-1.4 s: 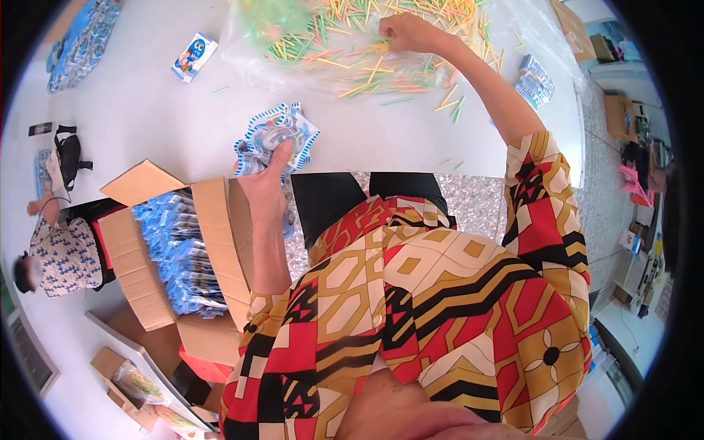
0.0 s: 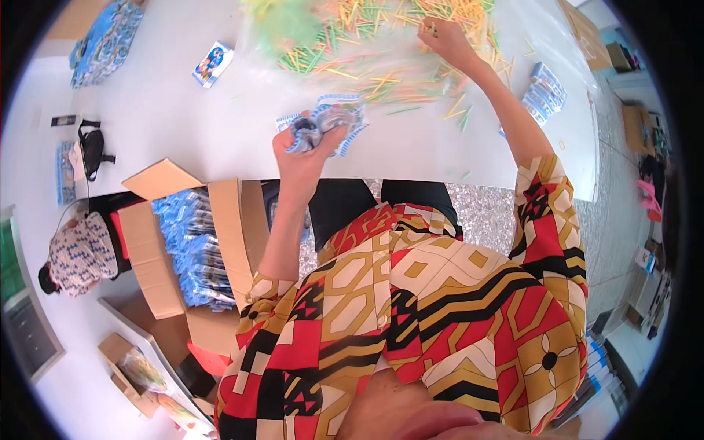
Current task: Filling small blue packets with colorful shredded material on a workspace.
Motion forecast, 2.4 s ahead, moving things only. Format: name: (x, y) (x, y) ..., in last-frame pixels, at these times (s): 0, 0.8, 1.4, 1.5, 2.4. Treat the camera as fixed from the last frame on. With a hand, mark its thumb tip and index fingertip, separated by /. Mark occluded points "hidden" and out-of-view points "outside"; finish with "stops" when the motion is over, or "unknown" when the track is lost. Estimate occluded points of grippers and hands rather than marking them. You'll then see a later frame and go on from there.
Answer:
small bundle of colorful sticks: (431, 30) (362, 117) (357, 113) (353, 107) (331, 104)
right hand: (417, 30)/(423, 33) (344, 105)/(331, 99) (345, 116)/(331, 108) (342, 113)/(333, 105) (328, 86)/(321, 81)

